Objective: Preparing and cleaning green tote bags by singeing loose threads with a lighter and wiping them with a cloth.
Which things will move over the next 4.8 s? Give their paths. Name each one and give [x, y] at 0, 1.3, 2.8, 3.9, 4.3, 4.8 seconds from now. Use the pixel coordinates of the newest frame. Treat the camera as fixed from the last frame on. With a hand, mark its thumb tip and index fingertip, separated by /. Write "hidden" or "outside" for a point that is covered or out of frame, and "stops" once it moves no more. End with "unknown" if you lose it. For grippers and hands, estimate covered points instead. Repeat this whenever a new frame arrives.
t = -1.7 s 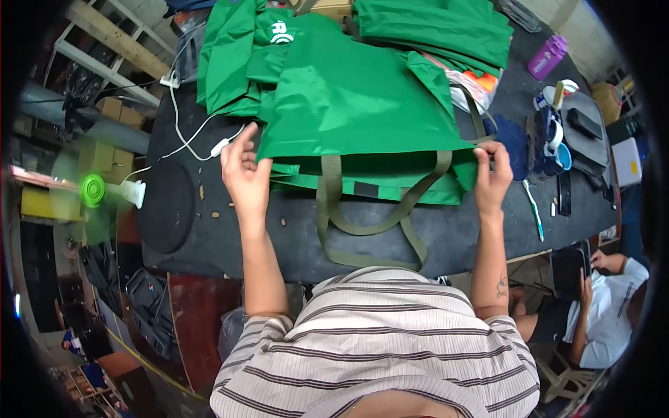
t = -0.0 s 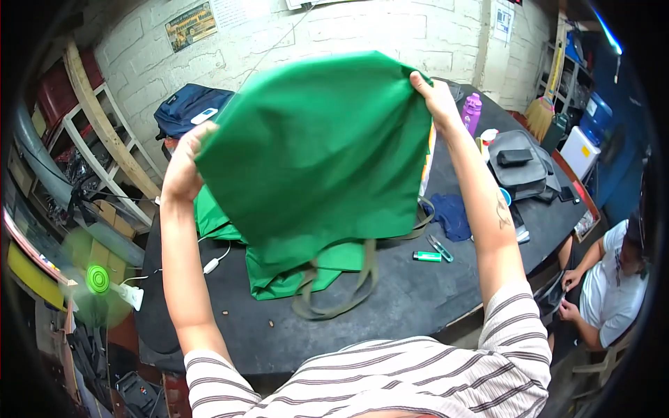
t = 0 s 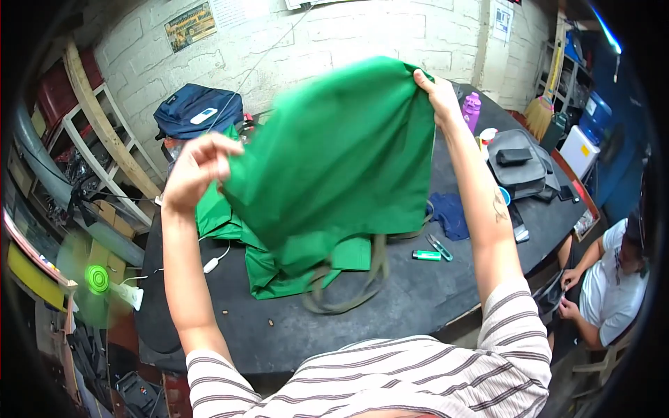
green tote bag with olive handles: [332, 167] [337, 205] [334, 120] [327, 235] [331, 239] [341, 250]
left hand: [223, 164]/[239, 148] [253, 115]/[261, 100] [164, 73]/[172, 71] [264, 299]/[252, 279] [260, 297]/[256, 291] [284, 323]/[274, 295]
right hand: [414, 71]/[408, 82] [409, 199]/[416, 204] [461, 15]/[459, 16] [425, 272]/[425, 261] [420, 273]/[422, 263] [430, 283]/[433, 253]

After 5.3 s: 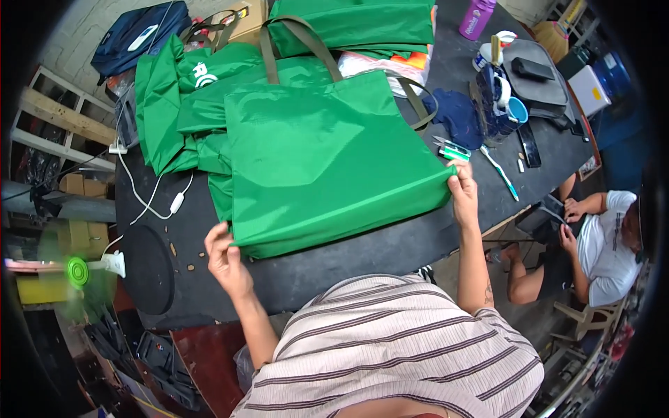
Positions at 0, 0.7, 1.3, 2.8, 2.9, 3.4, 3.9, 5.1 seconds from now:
green tote bag with olive handles: [326, 162] [330, 168] [329, 174] [316, 183] [314, 183] [314, 180] [315, 181] [320, 179]
left hand: [238, 242]/[238, 240] [257, 232]/[254, 237] [263, 235]/[256, 238] [366, 240]/[365, 214] stops
right hand: [450, 177]/[448, 178] [431, 172]/[437, 182] [432, 180]/[440, 190] [400, 180]/[404, 171] [363, 153]/[363, 142] [313, 125]/[314, 114] [314, 120]/[322, 104] [310, 124]/[324, 114]

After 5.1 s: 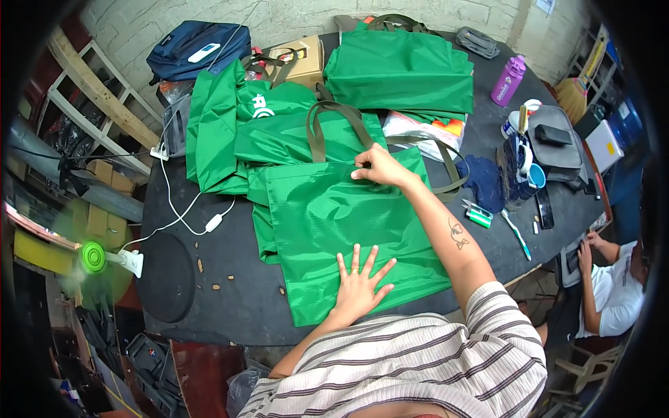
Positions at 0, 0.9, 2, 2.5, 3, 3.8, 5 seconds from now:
green tote bag with olive handles: [358, 228] [350, 232] [370, 240] [440, 109] outside [409, 75] [409, 75]
green tote bag with olive handles: [287, 144] [287, 144] [287, 144] [287, 144] [287, 144] [287, 144] [314, 209]
right hand: [355, 175]/[369, 169] [360, 229]/[365, 203] [457, 246]/[460, 219] [578, 75]/[543, 69] outside [414, 196]/[413, 192] [422, 209]/[421, 206]

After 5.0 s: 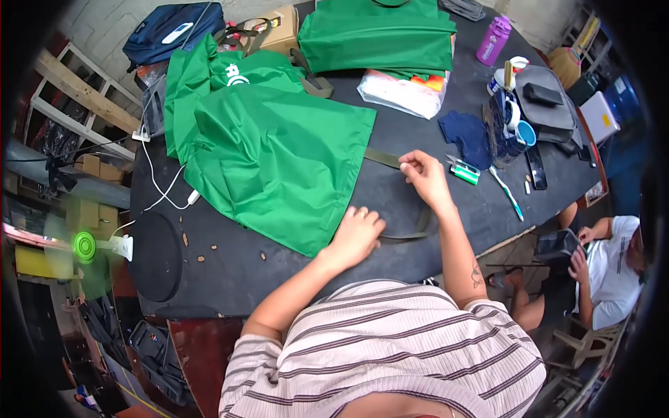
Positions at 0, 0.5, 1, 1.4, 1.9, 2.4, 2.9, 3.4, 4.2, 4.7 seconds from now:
green tote bag with olive handles: [282, 167] [289, 161] [314, 177] [307, 177] [318, 163] [320, 164] [319, 166] [316, 165] [316, 166] [312, 169]
teal thread snips: [464, 165] [464, 165] [464, 165] [464, 165] [464, 165] [464, 168] [486, 179] [395, 174] [405, 175] [382, 173]
left hand: [380, 241]/[379, 229] [379, 134]/[373, 137] [214, 164]/[223, 160] [240, 178]/[240, 170] [350, 184]/[342, 165] [356, 189]/[357, 181] [370, 187]/[368, 173] [379, 178]/[376, 154] [374, 174]/[366, 148] [367, 173]/[357, 146]
right hand: [403, 166]/[403, 163] [382, 168]/[386, 156] [449, 168]/[452, 170] [394, 181]/[395, 168] [395, 179]/[389, 173] [473, 170]/[474, 163] [486, 179]/[489, 176] [390, 184]/[399, 165] [394, 175]/[403, 166] [381, 180]/[388, 168]

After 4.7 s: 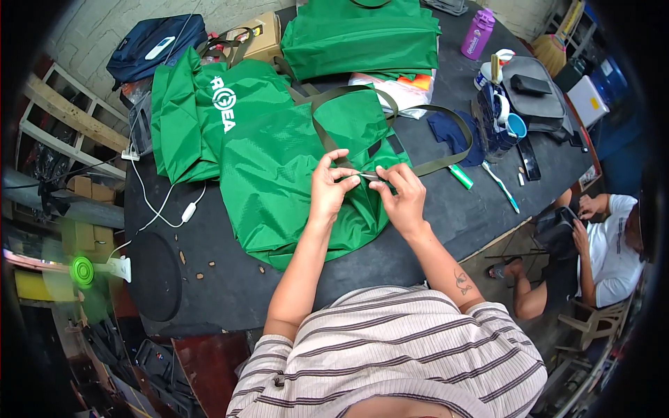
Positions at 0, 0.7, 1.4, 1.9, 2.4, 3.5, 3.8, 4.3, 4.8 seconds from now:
green tote bag with olive handles: [303, 178] [306, 177] [309, 177] [307, 175] [305, 179] [309, 184] [308, 184] [322, 174] [319, 192]
teal thread snips: [374, 177] [417, 177] [403, 183] [414, 179] [411, 181] [374, 112] [423, 130] [429, 161] [421, 194]
left hand: [359, 178]/[346, 151] [364, 179]/[360, 172] [385, 187]/[379, 169] [388, 190]/[378, 188] [381, 170]/[374, 172] [398, 248]/[404, 234] [372, 206]/[371, 180] [289, 149]/[274, 130] [260, 191]/[252, 182]
right hand: [373, 184]/[380, 171] [395, 190]/[400, 172] [396, 184]/[403, 175] [395, 190]/[408, 167] [406, 182]/[412, 175] [370, 119]/[363, 111] [409, 129]/[420, 125] [408, 169]/[418, 165] [413, 204]/[423, 195]

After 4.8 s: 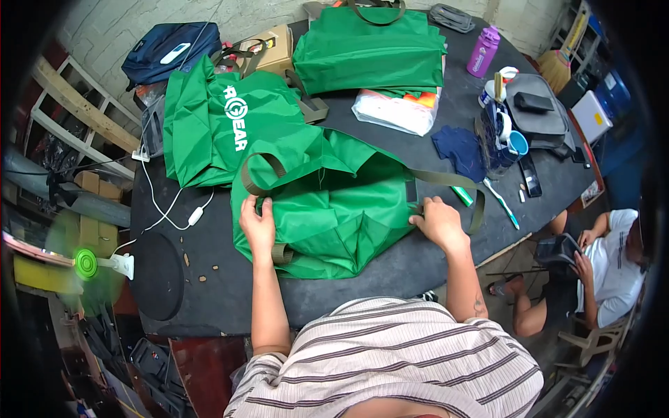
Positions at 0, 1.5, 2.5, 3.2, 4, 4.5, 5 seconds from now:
teal thread snips: [422, 209] [364, 171] [402, 160] [467, 167] [477, 190] stops
green lighter: [462, 194] [462, 194] [462, 194] [443, 183] [414, 168] [367, 183] [361, 192]
left hand: [267, 200]/[259, 190] [320, 160]/[324, 165] [318, 165]/[324, 171] [332, 174]/[336, 174] [332, 154]/[341, 148] [339, 164]/[354, 162] [340, 167]/[354, 165]
right hand: [415, 219]/[425, 210] [361, 179]/[367, 159] [385, 162]/[393, 147] [457, 159]/[467, 152] [418, 163]/[409, 162] [358, 184]/[370, 176] [351, 191]/[364, 184]

